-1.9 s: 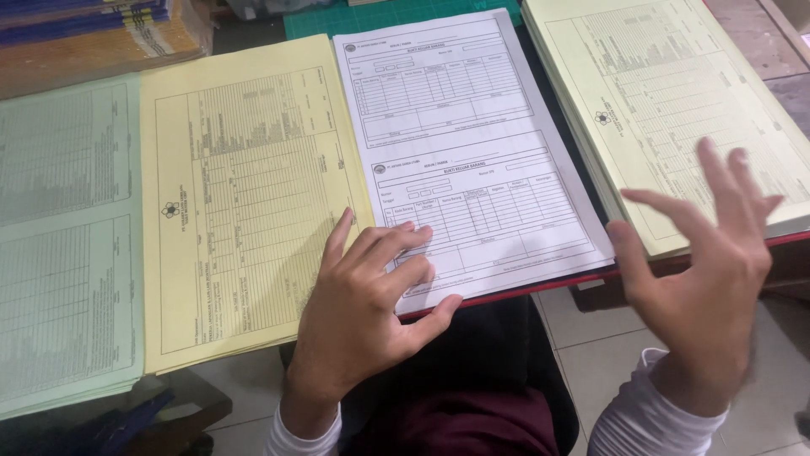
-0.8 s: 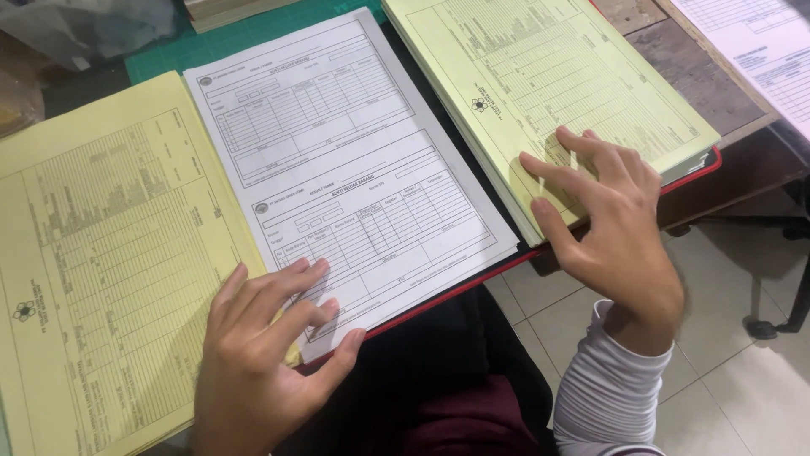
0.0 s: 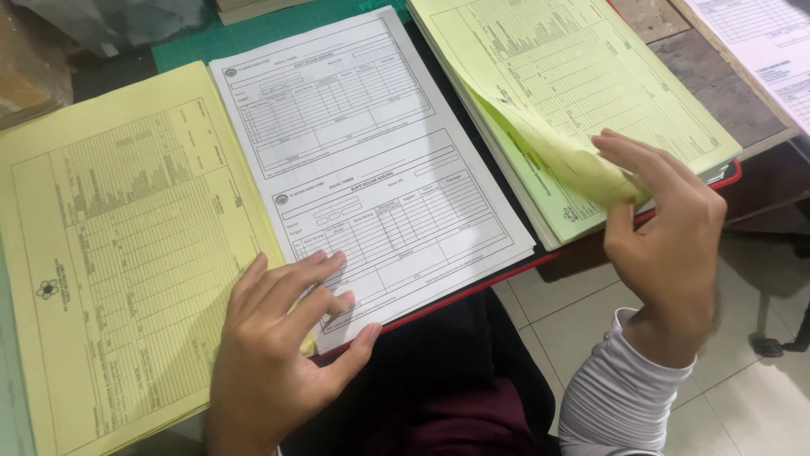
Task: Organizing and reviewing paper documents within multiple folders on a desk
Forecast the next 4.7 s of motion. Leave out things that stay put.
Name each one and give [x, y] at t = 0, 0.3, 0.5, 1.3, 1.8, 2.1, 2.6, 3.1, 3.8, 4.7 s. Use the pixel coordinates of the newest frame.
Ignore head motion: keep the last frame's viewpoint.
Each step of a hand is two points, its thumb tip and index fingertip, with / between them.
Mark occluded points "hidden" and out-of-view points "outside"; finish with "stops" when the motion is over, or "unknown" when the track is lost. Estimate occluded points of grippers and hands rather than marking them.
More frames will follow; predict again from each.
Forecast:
yellow printed form: [582, 95] [571, 79] [527, 103] [289, 239] [132, 272] [136, 265] [139, 262] [139, 263] [144, 262] [153, 256]
left hand: [377, 330]/[347, 313] [371, 323]/[340, 319] [355, 334]/[328, 314] [228, 419]/[208, 409] outside outside/[36, 444] outside/[49, 445] outside outside/[7, 446] [216, 398]/[166, 355]
right hand: [640, 205]/[598, 139] [624, 170]/[602, 160] [541, 216]/[518, 219] [316, 364]/[297, 374] [216, 395]/[159, 399] [210, 400]/[138, 403] [210, 402]/[147, 402] [215, 412]/[154, 398] [217, 418]/[159, 392] [202, 439]/[176, 370]

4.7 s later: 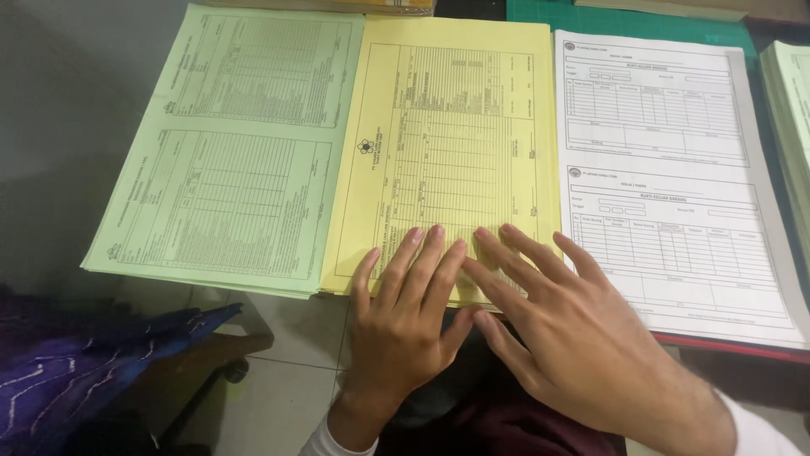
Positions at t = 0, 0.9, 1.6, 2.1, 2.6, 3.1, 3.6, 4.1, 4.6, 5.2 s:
green printed form: [795, 114] [795, 114] [795, 114] [795, 114] [795, 114] outside outside outside outside outside
left hand: [481, 299]/[460, 243] [479, 311]/[455, 248] [484, 308]/[457, 254] [536, 270]/[491, 256] [609, 272]/[583, 243] [582, 265]/[554, 256] [576, 263]/[553, 256] [575, 260]/[558, 255] [586, 274]/[561, 253] [718, 309]/[740, 309]
right hand: [471, 324]/[459, 259] [420, 126]/[422, 57] [448, 261]/[454, 175] [785, 366]/outside outside outside outside outside outside [791, 347]/[765, 341]

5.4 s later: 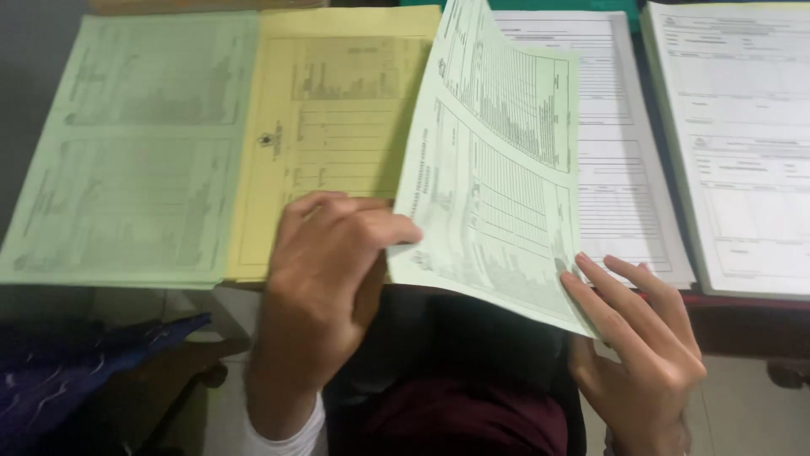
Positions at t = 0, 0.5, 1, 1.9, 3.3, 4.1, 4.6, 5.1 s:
green printed form: [496, 171] [263, 218] [151, 196] [165, 154] [179, 144] stops
left hand: [382, 229]/[411, 238] [46, 336]/[52, 318] outside [3, 302]/outside [156, 290]/[147, 258] [162, 290]/[138, 240] [157, 292]/[149, 242] [162, 281]/[134, 239]
right hand: [603, 299]/[566, 280] [361, 313]/[354, 303] [187, 264]/[164, 264] [177, 288]/[149, 225] [227, 305]/[190, 233] [108, 282]/[85, 221] [108, 204]/[101, 163] [87, 184]/[108, 131]

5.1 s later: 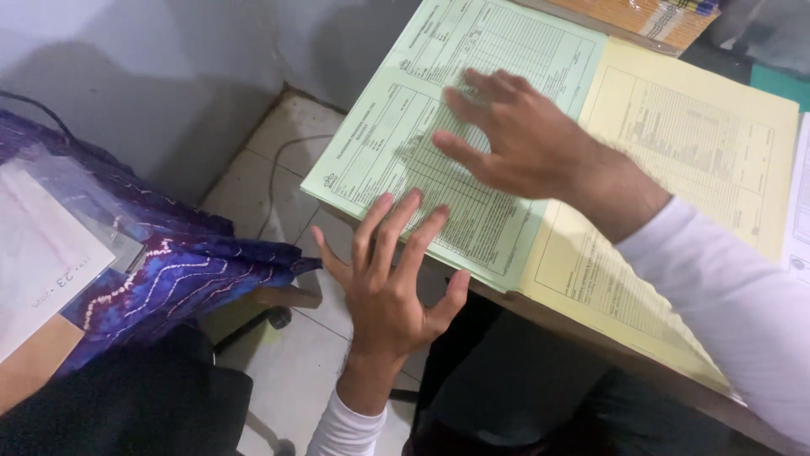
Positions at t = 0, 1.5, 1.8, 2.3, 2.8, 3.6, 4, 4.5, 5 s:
left hand: [466, 269]/[445, 213] [748, 362]/[745, 282] [730, 360]/[737, 283] [716, 353]/[723, 282] [708, 348]/[714, 279] [717, 355]/[714, 289] [753, 357]/[739, 292] outside outside

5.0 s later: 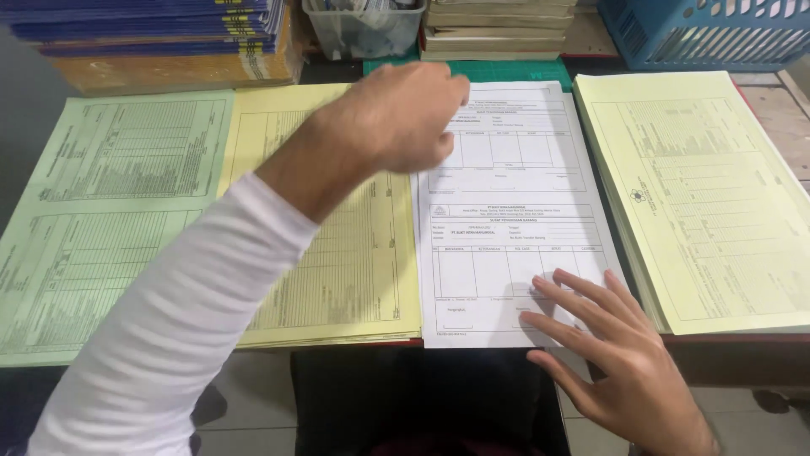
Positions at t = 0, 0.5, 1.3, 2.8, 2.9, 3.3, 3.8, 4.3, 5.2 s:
yellow printed form: [709, 190] [709, 190] [709, 190] [709, 190] [709, 190] [709, 190] [709, 190] [709, 190] [735, 182]
left hand: [448, 133]/[456, 110] [484, 95]/[469, 79] [481, 86]/[481, 76] [513, 301]/[514, 306] [513, 298]/[514, 305] [547, 364]/[522, 294] [573, 325]/[522, 256] [554, 331]/[512, 278] [547, 325]/[512, 277]
right hand: [533, 357]/[522, 318] [555, 350]/[533, 321] [536, 333]/[529, 307] [466, 156]/[458, 134] [468, 143]/[463, 117] [508, 270]/[498, 209] [671, 315]/[682, 248] [679, 295]/[664, 248] outside/[778, 261]

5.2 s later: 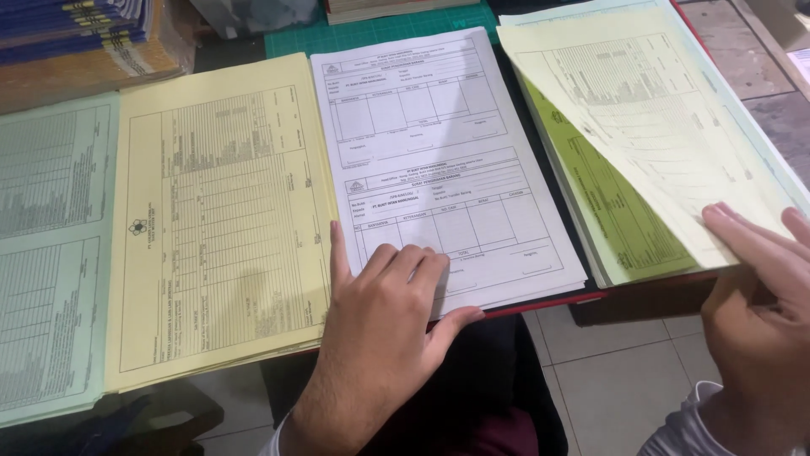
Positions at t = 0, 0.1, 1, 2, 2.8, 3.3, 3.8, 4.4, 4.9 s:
yellow printed form: [658, 133] [645, 143] [264, 237] [207, 225] [220, 220] [231, 215] stops
left hand: [481, 317]/[441, 271] [482, 312]/[440, 259] [145, 397]/[160, 398] [141, 401]/[123, 388] [217, 370]/[203, 346] [232, 361]/[212, 341] [249, 362]/[221, 342] [259, 364]/[231, 345] [273, 339]/[242, 344]
right hand: [748, 269]/[712, 213] [724, 288]/[696, 227] [367, 334]/[334, 345] [287, 329]/[239, 331] [286, 338]/[242, 332] [286, 356]/[234, 322] [209, 316]/[208, 264] [222, 331]/[217, 290] [609, 265]/[626, 225]

